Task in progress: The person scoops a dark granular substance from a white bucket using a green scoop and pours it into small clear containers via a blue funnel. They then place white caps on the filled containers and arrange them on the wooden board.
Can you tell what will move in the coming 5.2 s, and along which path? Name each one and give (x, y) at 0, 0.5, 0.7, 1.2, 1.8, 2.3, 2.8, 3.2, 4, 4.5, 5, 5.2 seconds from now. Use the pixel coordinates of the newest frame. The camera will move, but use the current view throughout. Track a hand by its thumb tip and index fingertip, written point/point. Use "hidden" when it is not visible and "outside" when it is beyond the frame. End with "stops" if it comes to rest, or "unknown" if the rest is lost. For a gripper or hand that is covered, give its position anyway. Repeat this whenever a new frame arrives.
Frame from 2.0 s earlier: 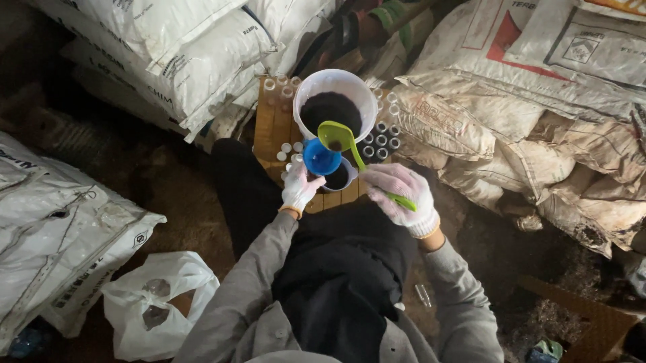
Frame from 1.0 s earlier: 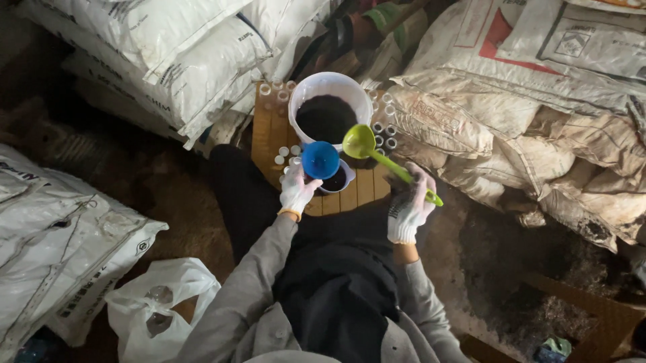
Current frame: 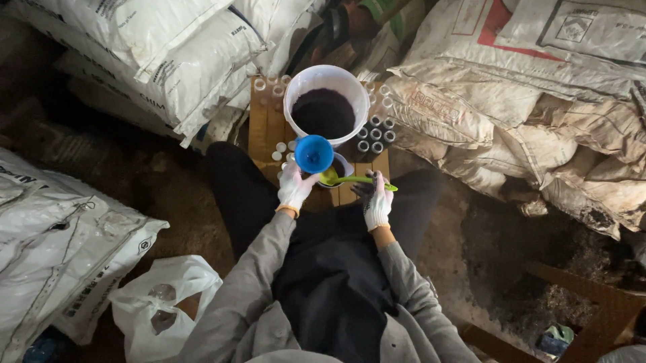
green plastic scoop: (346, 179) (346, 178) (349, 178) (378, 159) (337, 150) (318, 150) (330, 149) (326, 160) (331, 138) (334, 141) (339, 139) (328, 163)
right hand: (378, 170)/(375, 174) (379, 170)/(374, 173) (385, 170)/(381, 173) (421, 142)/(417, 149) (359, 146)/(352, 140) (329, 163)/(324, 148) (340, 173)/(334, 158) (334, 191)/(325, 172) (357, 193)/(344, 171) (354, 203)/(343, 183) (351, 206)/(342, 182) (342, 214)/(332, 192)

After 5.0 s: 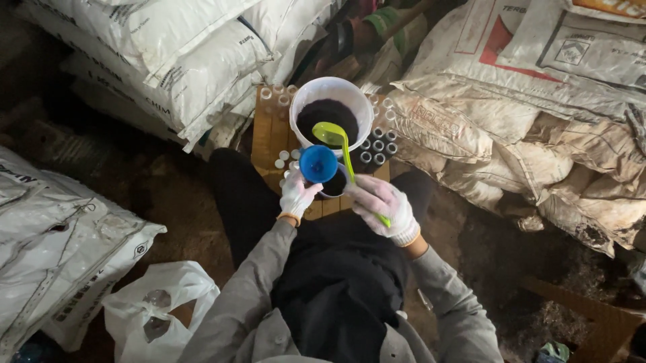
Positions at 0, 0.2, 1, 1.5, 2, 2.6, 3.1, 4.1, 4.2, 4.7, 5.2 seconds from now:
green plastic scoop: (345, 147) (333, 170) (378, 153) (349, 186) (349, 186) (348, 187) (367, 174) (334, 151) (330, 153) (335, 155) (376, 163)
right hand: (354, 214)/(347, 190) (346, 221)/(337, 199) (400, 181)/(398, 169) (371, 179)/(367, 178) (374, 177)/(369, 178) (376, 178)/(370, 179) (406, 169)/(402, 172) (353, 194)/(343, 175) (351, 195)/(340, 177) (353, 202)/(346, 181) (429, 170)/(420, 165)

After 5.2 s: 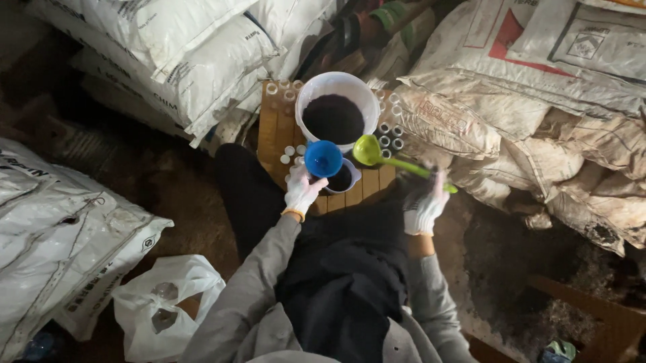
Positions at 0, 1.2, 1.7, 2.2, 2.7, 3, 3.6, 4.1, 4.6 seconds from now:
green plastic scoop: (385, 160) (352, 183) (351, 182) (352, 183) (379, 164) (368, 145) (350, 147) (341, 154) (351, 152)
right hand: (438, 168)/(429, 163) (382, 178)/(376, 178) (381, 176)/(376, 176) (382, 177)/(377, 178) (417, 162)/(408, 163) (398, 145)/(399, 146) (367, 176)/(359, 164) (364, 193)/(354, 176) (369, 195)/(361, 178)

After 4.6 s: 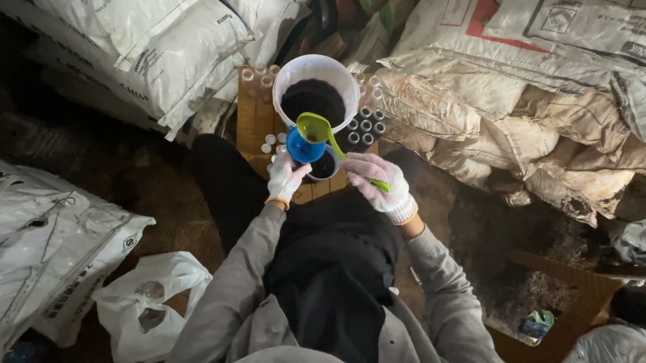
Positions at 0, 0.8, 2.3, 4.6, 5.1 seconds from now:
green plastic scoop: (330, 138) (351, 153) (339, 168) (350, 134) (345, 166)
right hand: (351, 181)/(342, 164) (384, 152)/(374, 154) (354, 158)/(350, 161) (402, 150)/(389, 148) (378, 154)/(373, 159)

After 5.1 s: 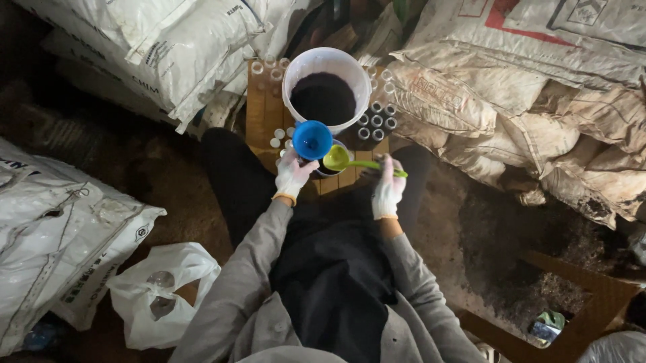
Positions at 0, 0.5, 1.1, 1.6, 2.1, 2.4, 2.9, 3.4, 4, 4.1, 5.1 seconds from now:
green plastic scoop: (353, 163) (349, 165) (348, 164) (350, 165) (362, 135) (349, 136) (337, 134) (338, 135) (350, 131) (360, 137) (347, 163)
right hand: (388, 151)/(382, 156) (372, 151)/(365, 157) (372, 150)/(366, 156) (376, 151)/(371, 156) (409, 139)/(401, 142) (378, 161)/(368, 153) (359, 171)/(353, 158) (359, 176)/(353, 160) (386, 175)/(372, 160) (402, 151)/(393, 146) (365, 152)/(361, 156)

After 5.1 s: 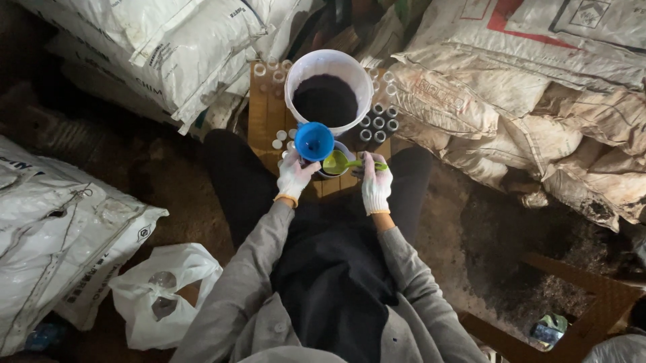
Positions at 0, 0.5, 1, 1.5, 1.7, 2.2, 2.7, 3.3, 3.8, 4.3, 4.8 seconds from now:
green plastic scoop: (348, 163) (348, 164) (371, 147) (346, 134) (373, 130) (350, 164) (347, 163) (369, 139) (338, 138) (336, 138) (369, 151)
right hand: (366, 153)/(362, 157) (367, 151)/(363, 155) (412, 140)/(405, 142) (366, 191)/(358, 178) (397, 158)/(389, 148) (367, 157)/(363, 156) (360, 156)/(357, 156) (403, 144)/(396, 142) (354, 197)/(348, 178) (355, 208)/(351, 178) (383, 157)/(378, 149)

